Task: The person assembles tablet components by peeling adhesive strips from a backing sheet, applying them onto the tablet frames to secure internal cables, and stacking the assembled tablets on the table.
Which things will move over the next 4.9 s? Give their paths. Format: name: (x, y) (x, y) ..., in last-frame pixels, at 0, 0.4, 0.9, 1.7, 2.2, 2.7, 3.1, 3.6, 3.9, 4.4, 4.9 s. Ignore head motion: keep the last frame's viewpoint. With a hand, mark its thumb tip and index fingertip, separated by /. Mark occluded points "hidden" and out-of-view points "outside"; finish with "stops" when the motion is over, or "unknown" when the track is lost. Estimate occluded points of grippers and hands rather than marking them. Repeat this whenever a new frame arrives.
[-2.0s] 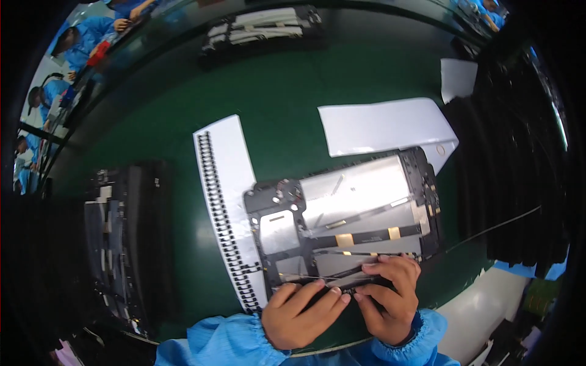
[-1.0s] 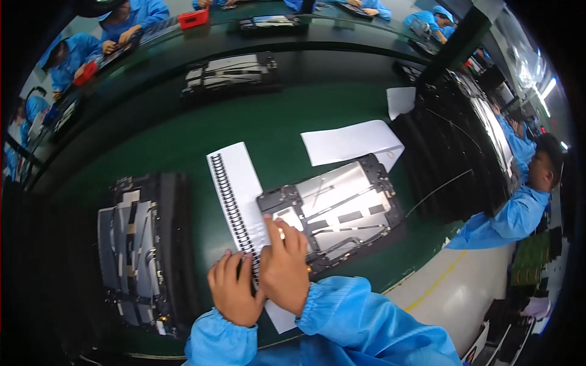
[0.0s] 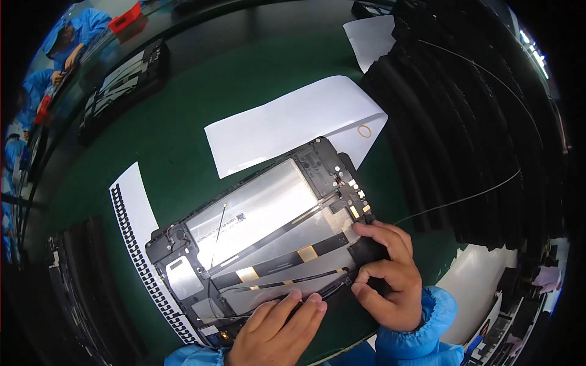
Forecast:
open tablet frame on black foam pad: (264, 245) (265, 245) (264, 244) (255, 243) (75, 317) (80, 302) (67, 304) stops
open tablet frame on black foam pad: (121, 90) (121, 90) (121, 90) (121, 90) (121, 90) (121, 90) (121, 90) (66, 83) (294, 138) (249, 213) (249, 213)
white backing sheet with black adhesive strips: (145, 256) (145, 256) (145, 256) (145, 256) (145, 256) (145, 256) (145, 256) (145, 256) (186, 269) (199, 293) (196, 285)
left hand: (305, 330)/(320, 307) (329, 329)/(340, 298) (329, 327)/(339, 297) (234, 313)/(193, 289) (143, 362)/outside (120, 355)/(110, 353) (56, 168)/(45, 166) unknown
right hand: (357, 289)/(363, 283) (363, 290)/(366, 281) (356, 285)/(359, 278) (354, 242)/(364, 218) (73, 226)/(71, 211) (68, 217)/(80, 215) (126, 88)/(142, 90) (137, 39)/(150, 37) (390, 133)/(367, 112) (320, 284)/(316, 268) (218, 343)/(217, 340)

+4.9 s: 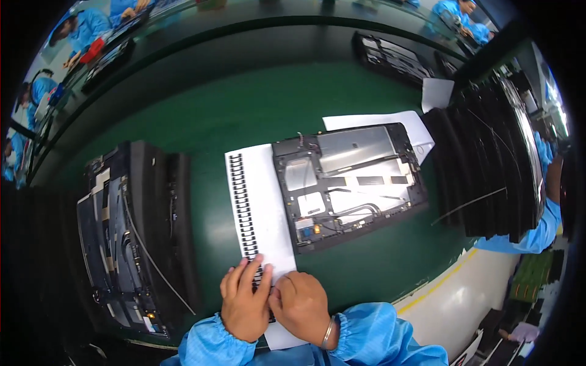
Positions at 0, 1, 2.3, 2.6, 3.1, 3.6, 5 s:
open tablet frame on black foam pad: (348, 186) (347, 177) (349, 184) (349, 184) (349, 184) (356, 176) (356, 175)
white backing sheet with black adhesive strips: (264, 240) (254, 210) (261, 234) (262, 233) (258, 245) (241, 210) (241, 210)
left hand: (267, 298)/(269, 270) (326, 267)/(339, 251) (271, 298)/(280, 280) (266, 297)/(276, 279) (276, 294)/(271, 275) (358, 264)/(369, 238) (381, 247)/(389, 227)
right hand: (276, 292)/(279, 288) (368, 236)/(372, 233) (308, 311)/(309, 305) (293, 316)/(292, 312) (377, 267)/(381, 265) (413, 219)/(417, 218) (400, 223)/(403, 218)

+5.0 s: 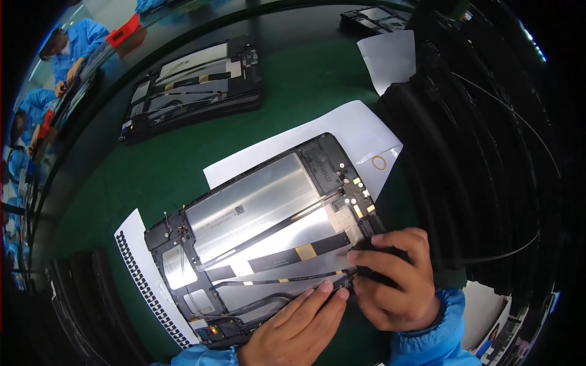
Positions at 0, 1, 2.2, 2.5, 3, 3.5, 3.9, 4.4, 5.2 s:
open tablet frame on black foam pad: (266, 242) (211, 273) (69, 331) stops
open tablet frame on black foam pad: (190, 89) (190, 89) (190, 89) (190, 89) (145, 135) (300, 226) (236, 265) (236, 265) (249, 259)
white backing sheet with black adhesive strips: (151, 284) (151, 284) (151, 284) (151, 284) (151, 284) (208, 301) (204, 307) (209, 345) (162, 306)
left hand: (327, 333)/(337, 304) (176, 336)/(148, 315) unknown
right hand: (360, 290)/(363, 285) (354, 242)/(357, 215) (75, 235)/(85, 237) (207, 88)/(208, 89) (160, 93)/(190, 69) (355, 194)/(352, 157) (137, 240)/(145, 237) (131, 241)/(137, 236) (303, 328)/(306, 325)

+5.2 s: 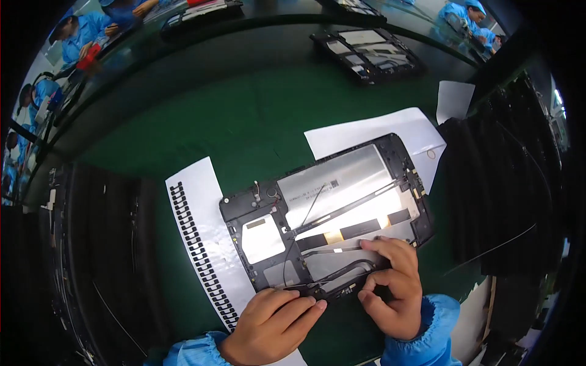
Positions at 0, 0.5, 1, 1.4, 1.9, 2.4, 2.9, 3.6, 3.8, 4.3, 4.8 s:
open tablet frame on black foam pad: (325, 222) (324, 220) (326, 223) (325, 222) (328, 224) (328, 224) (328, 224) (338, 215) (336, 216) (342, 216) (336, 220)
white backing sheet with black adhesive strips: (215, 256) (215, 256) (215, 256) (215, 256) (215, 256) (232, 270) (226, 283) (212, 236) stops
left hand: (304, 319)/(319, 308) (300, 320)/(319, 307) (329, 323)/(340, 304) (328, 324)/(336, 305) (272, 336)/(289, 319) (237, 321)/(241, 305) (240, 337)/(245, 318) (363, 302)/(381, 276) (362, 303)/(380, 277) (388, 294)/(400, 265) (379, 295)/(391, 274)
right hand: (363, 295)/(370, 290) (358, 294)/(365, 290) (369, 293)/(375, 287) (360, 300)/(361, 287) (366, 300)/(368, 296) (262, 354)/(265, 352) (391, 305)/(395, 305) (412, 260)/(415, 258) (407, 260)/(410, 257) (414, 260)/(419, 249) (411, 258)/(414, 252)

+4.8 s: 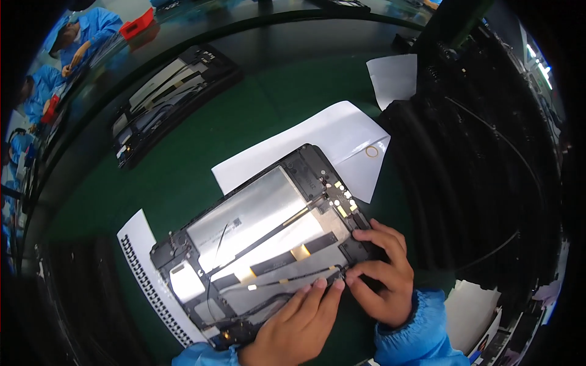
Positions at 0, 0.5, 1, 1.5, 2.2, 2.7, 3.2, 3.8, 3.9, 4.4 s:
open tablet frame on black foam pad: (266, 249) (265, 247) (105, 325) (79, 319) (63, 310) stops
open tablet frame on black foam pad: (172, 102) (172, 102) (172, 102) (172, 102) (172, 102) (117, 108) (312, 226) (285, 249) stops
white backing sheet with black adhesive strips: (151, 282) (151, 282) (151, 282) (151, 282) (151, 282) (151, 282) (201, 295) (196, 297) (193, 296) (160, 253)
left hand: (319, 317)/(330, 297) (215, 314)/(190, 291) outside outside (105, 176)/(90, 177) (98, 181)/(73, 181) (246, 351)/(223, 329) (199, 307)/(173, 287) (198, 305)/(171, 286) (185, 306)/(170, 290)
right hand: (351, 280)/(352, 276) (357, 247)/(371, 218) (213, 247)/(220, 171) (58, 238)/(61, 218) (180, 87)/(187, 88) (179, 72)/(197, 53) (384, 221)/(383, 203) (170, 276)/(177, 277) (171, 275)/(176, 275) (165, 278)/(170, 274)

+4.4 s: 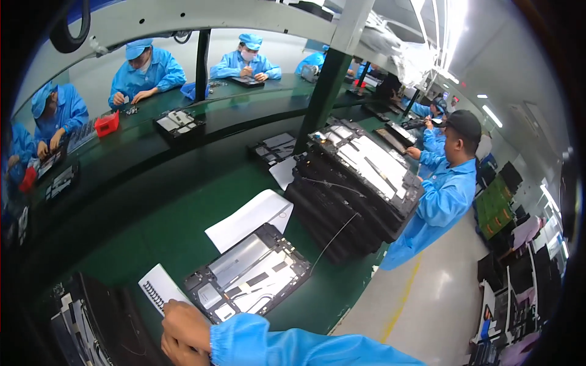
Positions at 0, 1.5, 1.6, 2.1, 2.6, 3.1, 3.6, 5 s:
white backing sheet with black adhesive strips: (167, 295) (182, 313) (182, 313) (182, 313) (182, 313) (191, 329) (187, 325) (195, 312)
left hand: (191, 334)/(177, 323) (256, 335)/(257, 322) (258, 337)/(259, 321) (258, 337)/(259, 318) (219, 362)/(215, 350) outside/(213, 365) outside/(210, 364) (247, 319)/(250, 314)
right hand: (168, 320)/(171, 318) (272, 319)/(274, 313) (272, 319)/(273, 313) (277, 319)/(271, 313) (273, 329)/(266, 323) outside outside outside/(266, 361)

